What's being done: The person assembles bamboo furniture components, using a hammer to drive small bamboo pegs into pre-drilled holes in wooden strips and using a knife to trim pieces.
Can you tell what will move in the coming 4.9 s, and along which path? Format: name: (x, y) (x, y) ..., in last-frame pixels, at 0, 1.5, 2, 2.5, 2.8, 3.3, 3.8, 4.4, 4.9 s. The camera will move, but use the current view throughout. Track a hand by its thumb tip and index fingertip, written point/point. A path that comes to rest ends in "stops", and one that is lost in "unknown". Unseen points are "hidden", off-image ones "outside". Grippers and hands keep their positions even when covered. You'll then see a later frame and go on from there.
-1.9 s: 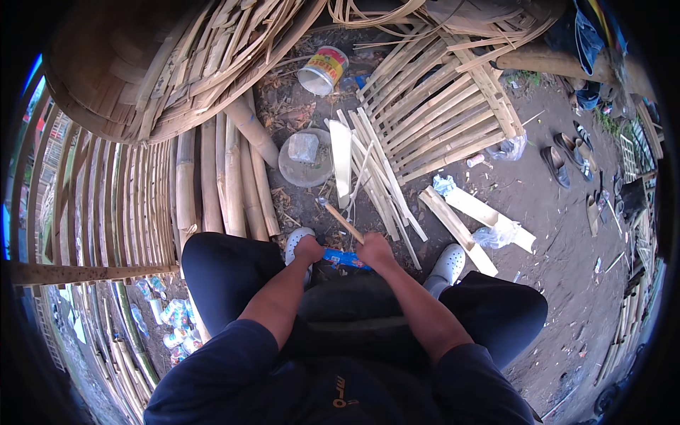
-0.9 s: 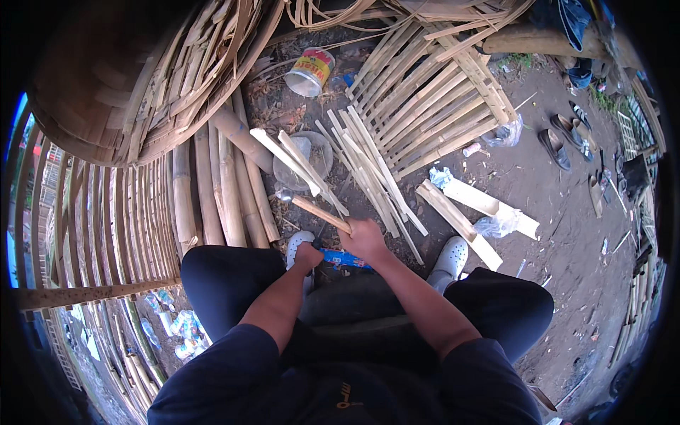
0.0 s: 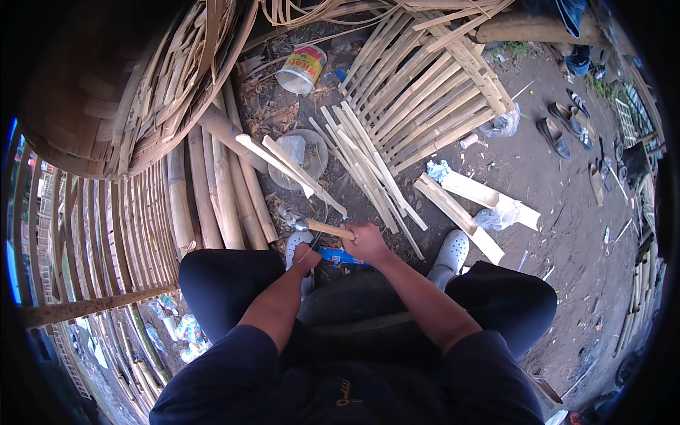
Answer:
wooden-handled hammer: (324, 228) (339, 225) (311, 228) (331, 221) (330, 226) (382, 224) (403, 226) (397, 229) (397, 229)
black-handled machete: hidden hidden hidden hidden hidden hidden (317, 223) (318, 165) (326, 154)
wide split bamboo piece: (276, 165) (294, 179) (274, 176) (264, 184) (319, 187) (365, 168) stops
thin bamboo strip: (302, 174) (328, 193) (302, 183) (292, 190) (362, 202) (338, 167) stops
left hand: (319, 255)/(313, 256) (322, 263)/(314, 261) (321, 262)/(313, 260) (321, 260)/(315, 259) (319, 266)/(313, 264) (314, 259)/(306, 257) (289, 247)/(282, 248) (300, 223)/(287, 229) (308, 217)/(299, 220)
right hand: (342, 236)/(345, 234) (363, 243)/(367, 240) (344, 245)/(346, 240) (355, 243)/(358, 241) (355, 248)/(360, 242) (397, 241)/(402, 235) (409, 240)/(412, 235) (385, 172)/(398, 174) (390, 160)/(392, 155)

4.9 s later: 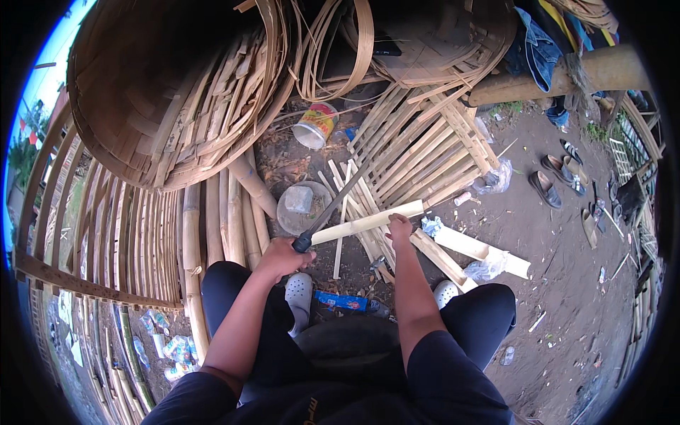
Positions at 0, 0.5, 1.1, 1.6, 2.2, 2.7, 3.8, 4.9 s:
black-handled machete: (334, 204) (313, 195) (299, 167) (274, 156) (264, 158) (264, 160) (267, 168) (295, 177)
wide split bamboo piece: (367, 222) (356, 220) (300, 235) (296, 230) (304, 220) (304, 221) (303, 220) (299, 210)
thin bamboo strip: (343, 218) (343, 218) (343, 218) (343, 218) (343, 218) (347, 209) (345, 201) hidden
left hand: (313, 256)/(304, 258) (305, 251)/(298, 251) (296, 231)/(284, 226) (282, 224)/(274, 228) (286, 215)/(278, 223) (286, 214)/(278, 223) (291, 214)/(281, 220) (308, 212)/(296, 216)
right hand: (391, 216)/(393, 212) (388, 208)/(392, 208) (311, 231)/(320, 232) (327, 221)/(331, 219) (329, 263)/(335, 259) (326, 261)/(330, 259) (340, 254)/(344, 244) (387, 44)/(401, 36)

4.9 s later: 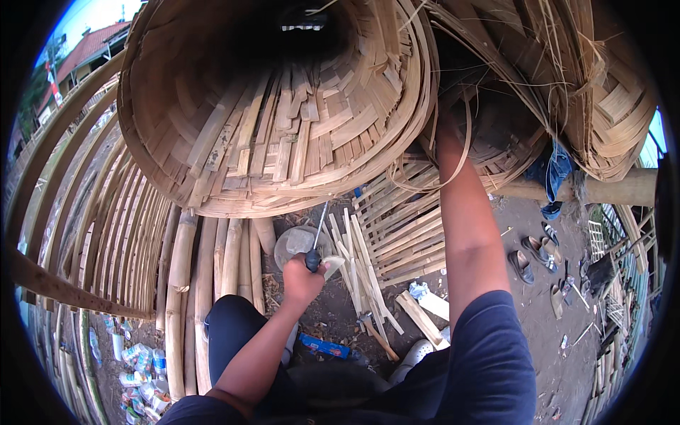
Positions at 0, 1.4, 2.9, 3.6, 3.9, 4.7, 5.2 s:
black-handled machete: (320, 228) (317, 219) (315, 227) (325, 234) (325, 237) (342, 250) (344, 241)
wide split bamboo piece: (333, 266) (328, 269) (329, 264) (338, 285) (343, 295) (347, 283) (350, 280)
left hand: (326, 264)/(313, 266) (323, 262)/(312, 265) (325, 264)/(310, 266) (333, 290)/(322, 291) (330, 292)/(320, 291) (339, 308)/(332, 312) (337, 300)/(331, 310)
right hand: (425, 123)/(439, 118) (494, 206)/(455, 183) (445, 118)/(452, 108) (342, 287)/(344, 285) (352, 280)/(357, 278) (360, 275)/(360, 255) (365, 274)/(365, 257)

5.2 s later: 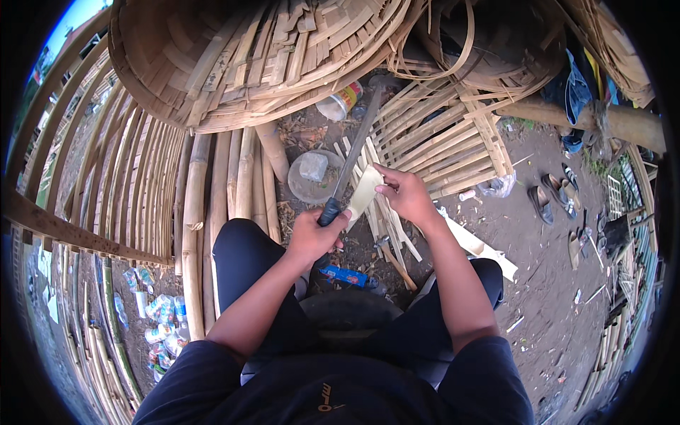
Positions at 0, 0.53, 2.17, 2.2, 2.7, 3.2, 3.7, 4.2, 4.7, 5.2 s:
black-handled machete: (355, 151) (370, 171) (364, 185) (364, 186) (366, 187) (366, 193) (362, 191) (367, 189) (359, 185) (364, 163)
wide split bamboo piece: (363, 194) (359, 189) (358, 196) (358, 197) (359, 198) (357, 209) (359, 207) (360, 202) (356, 197) (361, 188)
left hand: (348, 214)/(344, 226) (349, 222)/(334, 241) (346, 225)/(326, 246) (346, 226)/(327, 246) (348, 224)/(325, 245) (342, 225)/(337, 239) (338, 232)/(333, 230) (342, 223)/(330, 236) (343, 217)/(325, 234) (337, 211)/(322, 229)
right hand: (379, 188)/(379, 170) (374, 181)/(380, 181) (397, 187)/(380, 151) (397, 187)/(380, 151) (393, 185)/(381, 155) (389, 173)/(382, 165) (392, 171)/(388, 164) (395, 170)/(393, 164) (403, 241)/(407, 240) (397, 271)/(400, 270)

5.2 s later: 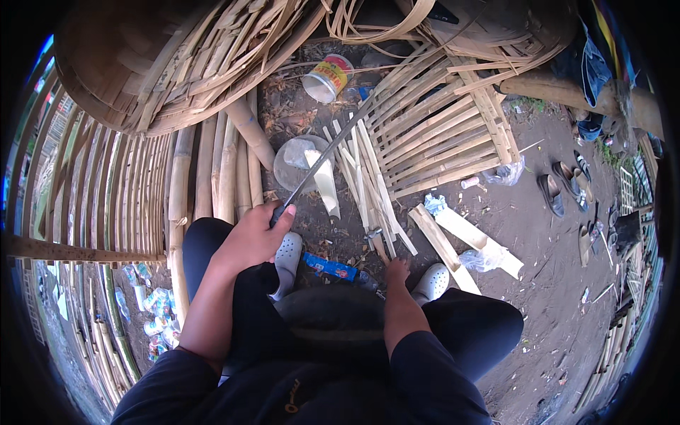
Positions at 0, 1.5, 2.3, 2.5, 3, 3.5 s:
wooden-handled hammer: (380, 250) (53, 327) (61, 341) hidden hidden (47, 340)
black-handled machete: (327, 153) (315, 173) (325, 170) (327, 182) (316, 181) (294, 159)
wide split bamboo piece: (324, 182) (307, 185) (310, 186) (314, 190) (306, 188) (288, 193)
left hand: (294, 210)/(282, 230) (297, 208)/(292, 232) (304, 210)/(293, 231) (309, 215)/(296, 235) (304, 210)/(293, 230) (282, 200)/(275, 229)
right hand: (391, 263)/(394, 261) (371, 192)/(385, 205) (383, 203)/(394, 214) (377, 210)/(389, 222) (371, 205)/(388, 220) (394, 206)/(407, 226)

